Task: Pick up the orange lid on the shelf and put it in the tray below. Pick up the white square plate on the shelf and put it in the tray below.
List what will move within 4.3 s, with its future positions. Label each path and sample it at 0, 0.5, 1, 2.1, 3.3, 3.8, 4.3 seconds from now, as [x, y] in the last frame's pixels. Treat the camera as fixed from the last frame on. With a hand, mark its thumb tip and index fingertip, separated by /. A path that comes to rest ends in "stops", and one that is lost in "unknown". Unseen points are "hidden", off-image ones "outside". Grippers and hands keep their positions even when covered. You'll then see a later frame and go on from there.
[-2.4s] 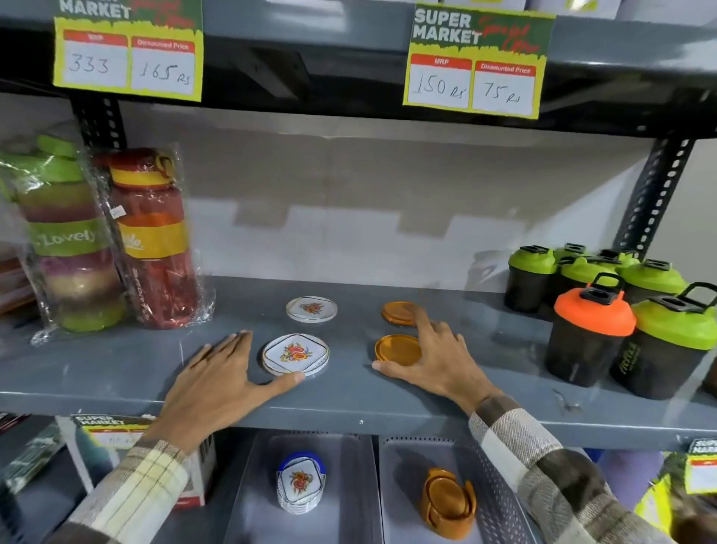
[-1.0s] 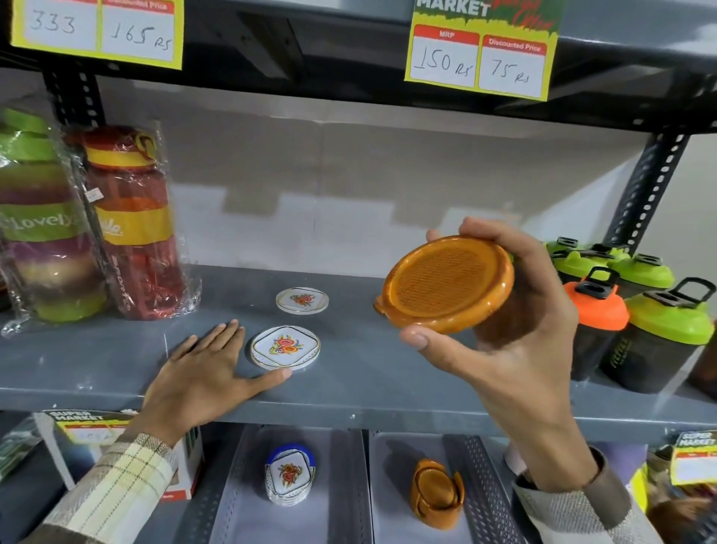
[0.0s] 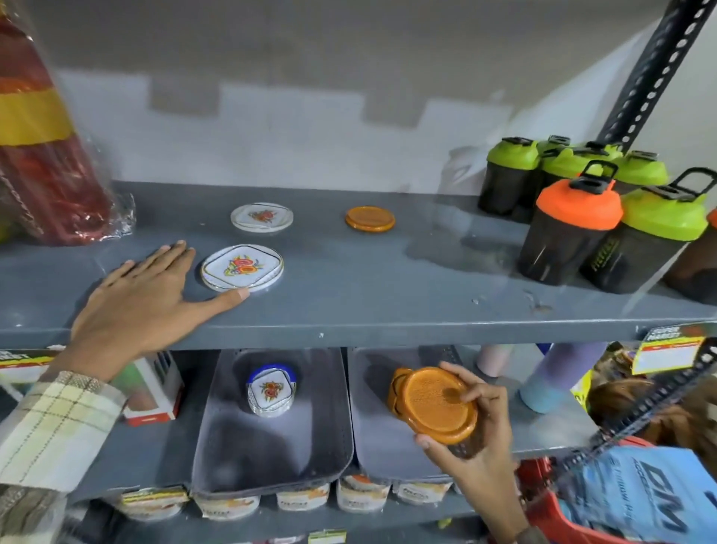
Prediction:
round orange lid: [438, 405] [419, 389] [413, 387] [406, 388] stops
white floral square plate: [242, 267] [242, 267] [242, 267] [242, 267] [259, 161] [258, 172] [256, 193]
left hand: [241, 292]/[191, 241] [241, 291]/[192, 241] [243, 291]/[193, 240] [245, 295]/[192, 241] [226, 280]/[190, 239] [221, 276]/[189, 236] [215, 279]/[195, 247]
right hand: [415, 431]/[456, 394] [396, 408]/[432, 386] [393, 408]/[427, 370] [270, 313]/[270, 267] [245, 243]/[287, 82] unknown

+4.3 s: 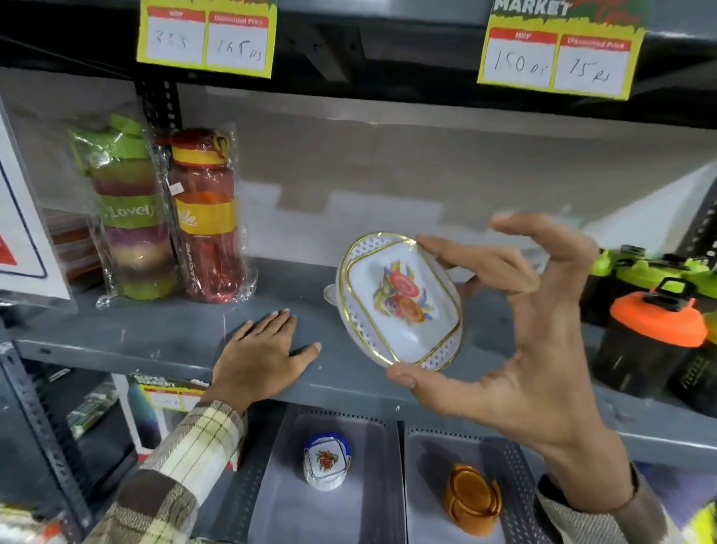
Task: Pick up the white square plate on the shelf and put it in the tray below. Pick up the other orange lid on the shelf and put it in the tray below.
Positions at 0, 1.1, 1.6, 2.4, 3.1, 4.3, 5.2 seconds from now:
white floral square plate: [400, 301] [324, 474] [321, 465] [324, 458] stops
round orange lid: [441, 308] [441, 308] [441, 308] [441, 308] [441, 308] [441, 308] [441, 271]
right hand: [378, 351]/[449, 229] [308, 495]/[339, 449] [308, 493]/[327, 470] [313, 485]/[329, 444] [326, 504]/[345, 419] [422, 302]/[459, 248] [414, 307]/[466, 236]

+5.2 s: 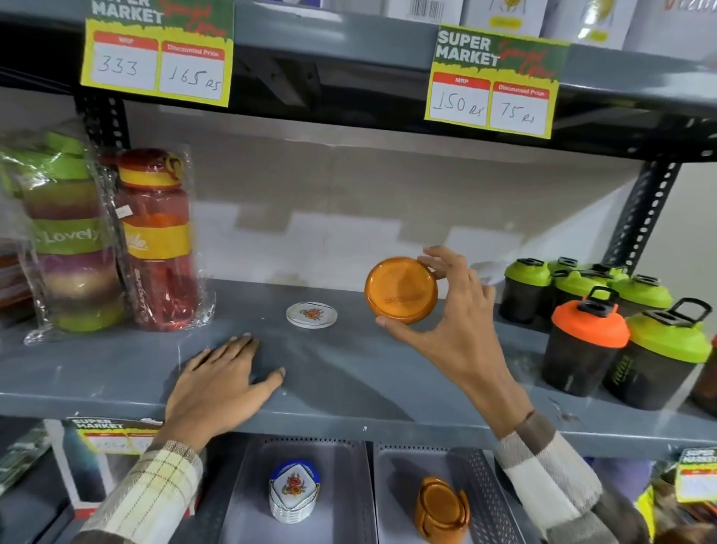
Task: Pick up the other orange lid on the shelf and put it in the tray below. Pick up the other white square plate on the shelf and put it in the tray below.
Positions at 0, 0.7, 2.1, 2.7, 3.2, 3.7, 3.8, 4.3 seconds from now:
round orange lid: [401, 289] [437, 310] [442, 499] stops
right hand: [377, 325]/[423, 255] [403, 381]/[494, 273] [430, 519]/[456, 492] [421, 514]/[442, 463] outside/[393, 464] [306, 337]/[329, 275] [296, 325]/[320, 269] [292, 323]/[319, 282]

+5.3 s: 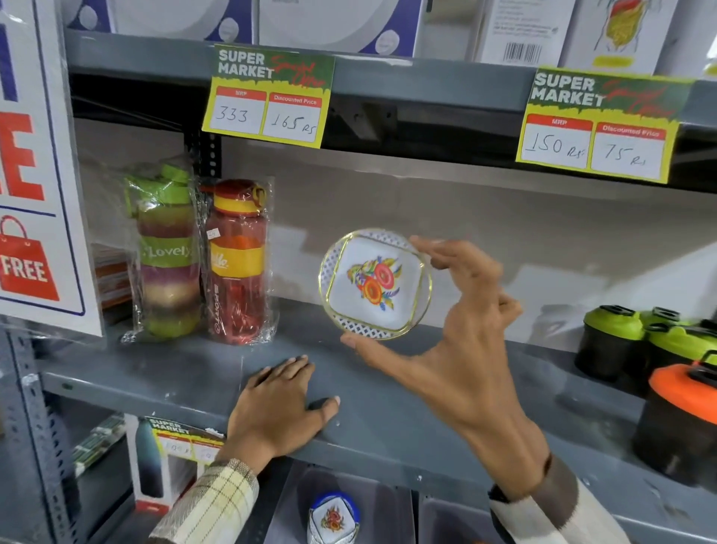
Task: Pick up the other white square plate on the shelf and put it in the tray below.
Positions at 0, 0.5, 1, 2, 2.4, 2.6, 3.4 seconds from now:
white floral square plate: [375, 284] [401, 292] [342, 495] [324, 537] [326, 535] [326, 532] [328, 519]
right hand: [342, 348]/[431, 246] [364, 365]/[458, 259] outside/[368, 457] outside/[332, 514] outside/[332, 518] outside/[327, 507] outside/[333, 500]

